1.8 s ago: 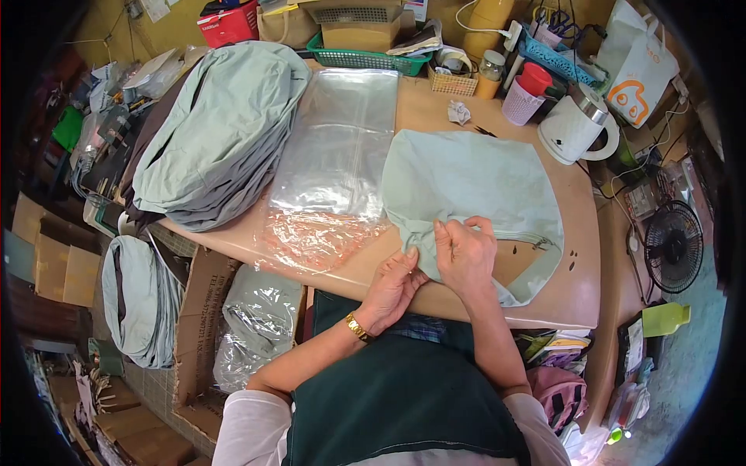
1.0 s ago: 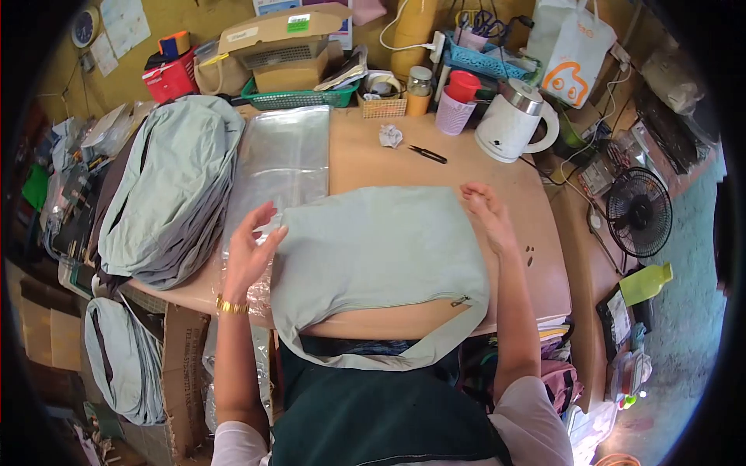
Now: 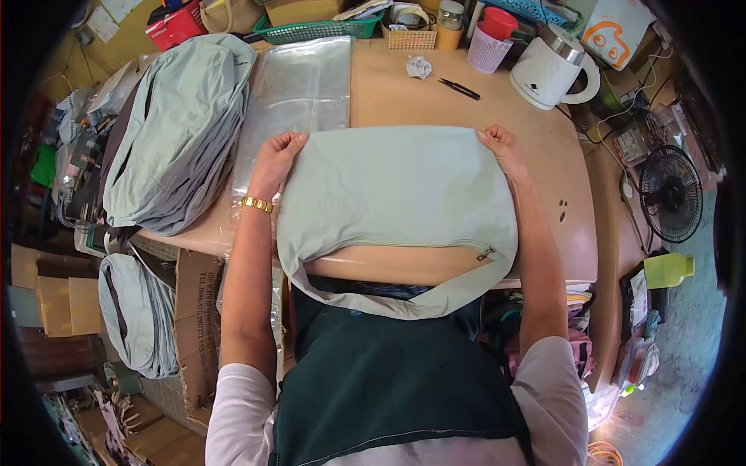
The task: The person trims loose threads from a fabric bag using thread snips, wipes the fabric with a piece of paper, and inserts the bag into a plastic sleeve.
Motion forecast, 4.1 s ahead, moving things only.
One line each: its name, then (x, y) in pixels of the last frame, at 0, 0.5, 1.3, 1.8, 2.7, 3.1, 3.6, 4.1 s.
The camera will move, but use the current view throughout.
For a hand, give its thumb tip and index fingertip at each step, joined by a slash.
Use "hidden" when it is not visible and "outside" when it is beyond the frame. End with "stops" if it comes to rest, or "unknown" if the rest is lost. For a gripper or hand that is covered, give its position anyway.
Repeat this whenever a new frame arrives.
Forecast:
pale green fabric shoulder bag: (396, 189) outside (399, 171) (393, 170) (400, 177) (403, 179) (415, 162) (419, 170)
left hand: (307, 136)/(307, 145) (174, 22)/(188, 13) (297, 216)/(298, 204) (299, 214)/(302, 210) (329, 227)/(327, 215) (305, 190)/(310, 207) (337, 219)/(333, 218) (342, 236)/(341, 232)
right hand: (476, 132)/(482, 138) (636, 65)/(635, 68) (502, 206)/(507, 195) (512, 191)/(507, 193) (514, 185)/(510, 190) (521, 188)/(513, 191) (359, 221)/(364, 216) (354, 204)/(365, 208)

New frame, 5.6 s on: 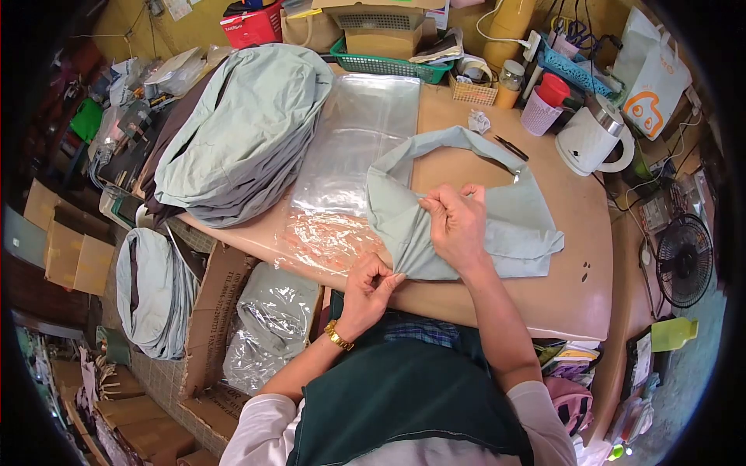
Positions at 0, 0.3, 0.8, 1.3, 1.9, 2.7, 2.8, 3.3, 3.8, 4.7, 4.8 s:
pale green fabric shoulder bag: (492, 219) (480, 225) (483, 230) (468, 231) (463, 221) (483, 241) (473, 236) (471, 235) (459, 226) (464, 239) (462, 243)
left hand: (401, 276)/(385, 281) (377, 279)/(363, 273) (394, 220)/(389, 229) (376, 209)/(359, 221) (534, 243)/(521, 239) (419, 227)/(396, 224) (410, 217)/(388, 224) (418, 257)/(432, 224) (375, 252)/(348, 210) (385, 251)/(369, 198) (410, 246)/(416, 203)
right hand: (425, 196)/(431, 204) (408, 214)/(413, 216) (551, 259)/(553, 255) (534, 242)/(529, 247) (515, 267)/(532, 262) (549, 246)/(549, 251) (536, 248)/(537, 254) (508, 273)/(525, 240) (527, 289)/(546, 281) (541, 275)/(566, 243) (527, 273)/(534, 239)

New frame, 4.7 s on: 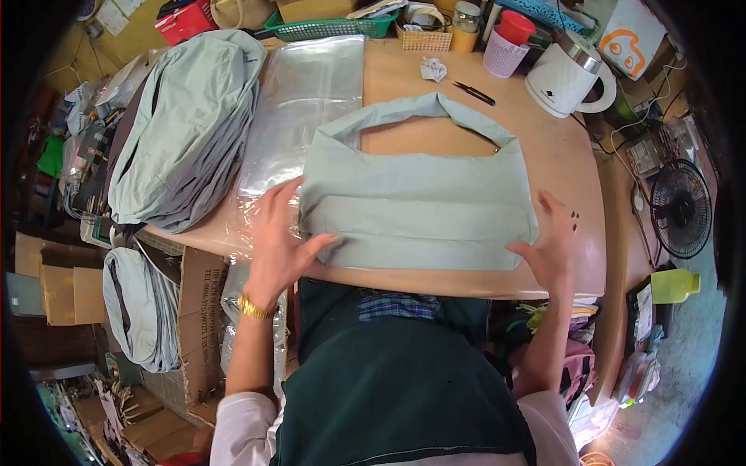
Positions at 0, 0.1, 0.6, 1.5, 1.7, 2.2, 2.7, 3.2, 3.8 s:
pale green fabric shoulder bag: (420, 204) (421, 208) (426, 205) (423, 213) (422, 212) (439, 209) (422, 212) stops
left hand: (331, 230)/(300, 175) (361, 220)/(358, 170) (330, 241)/(331, 242) (391, 227)/(357, 179) (391, 227)/(358, 178) (425, 219)/(421, 173) (456, 237)/(457, 195) stops
right hand: (521, 234)/(547, 195) (505, 233)/(509, 193) (516, 253)/(517, 253) (463, 245)/(489, 199) (462, 243)/(493, 199) (455, 222)/(472, 180) (458, 180)/(457, 173) (473, 168)/(474, 164) (466, 173)/(466, 172)

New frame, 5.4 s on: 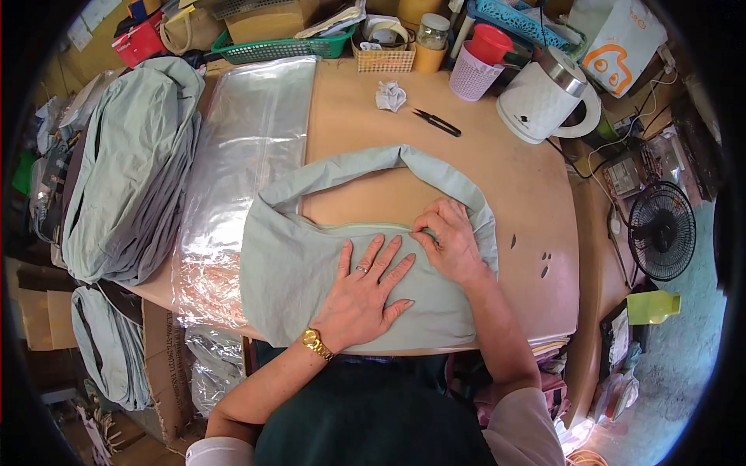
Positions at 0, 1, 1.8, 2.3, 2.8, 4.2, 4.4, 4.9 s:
pale green fabric shoulder bag: (367, 285) (366, 283) (368, 284) (386, 287) (379, 290) (387, 285) (384, 287) (382, 290)
black thread snips: (437, 121) (437, 121) (437, 121) (437, 121) (437, 121) (445, 123) (433, 205) (428, 236)
right hand: (418, 236)/(422, 227) (417, 236)/(423, 230) (432, 226)/(439, 219) (426, 231)/(426, 229) (425, 225)/(422, 224) (455, 123)/(448, 116) (443, 207)/(439, 186) (421, 244)/(426, 223)

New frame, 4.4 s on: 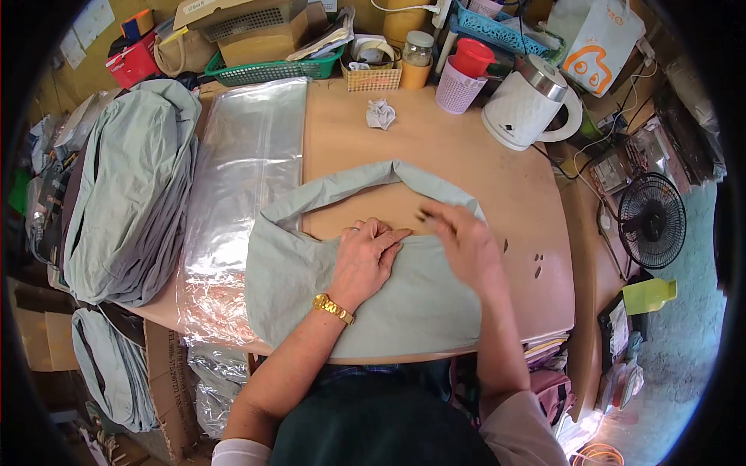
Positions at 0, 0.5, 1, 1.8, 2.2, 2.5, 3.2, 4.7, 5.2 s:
pale green fabric shoulder bag: (385, 297) (384, 300) (385, 301) (392, 301) (386, 297) (386, 297) (379, 296) (365, 292) (370, 294)
black thread snips: (427, 217) (424, 246) (421, 242) (438, 224) (428, 240) (428, 242) (423, 242) (429, 237) (441, 155)
left hand: (397, 247)/(408, 233) (397, 246)/(408, 233) (396, 248)/(406, 232) (409, 236)/(407, 232) (398, 221)/(390, 224) (390, 219)/(385, 217) (399, 243)/(398, 234) (320, 276)/(314, 234) (275, 217)/(265, 190)
right hand: (436, 218)/(431, 198) (418, 254)/(421, 234) (417, 249)/(422, 228) (438, 230)/(444, 220) (424, 245)/(436, 227) (421, 248)/(431, 234) (415, 247)/(429, 234) (416, 242)/(426, 231) (431, 159)/(443, 148)

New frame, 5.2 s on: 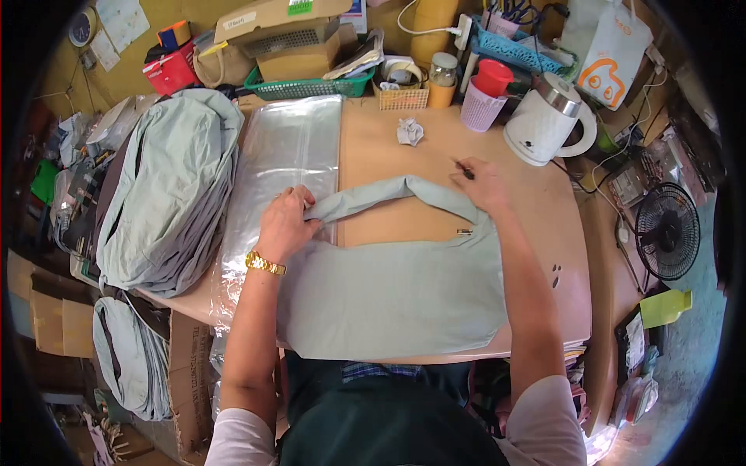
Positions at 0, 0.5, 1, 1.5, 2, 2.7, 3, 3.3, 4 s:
pale green fabric shoulder bag: (396, 297) (397, 301) (391, 313) (390, 322) (392, 322) (394, 316) (392, 305) (392, 305) (424, 286)
left hand: (312, 221)/(304, 196) (291, 255)/(289, 250) (305, 239)/(288, 208) (287, 218)/(298, 218) (293, 226)/(291, 214) (460, 350)/(469, 302) (463, 341)/(467, 292) (469, 324)/(470, 281) (501, 284)/(509, 248)
right hand: (456, 174)/(467, 163) (496, 254)/(501, 249) (473, 240)/(478, 229) (317, 311)/(313, 265) (322, 304)/(310, 275) (497, 222)/(505, 230) (474, 273)/(484, 245) (488, 301)/(514, 269) (510, 313)/(518, 309)

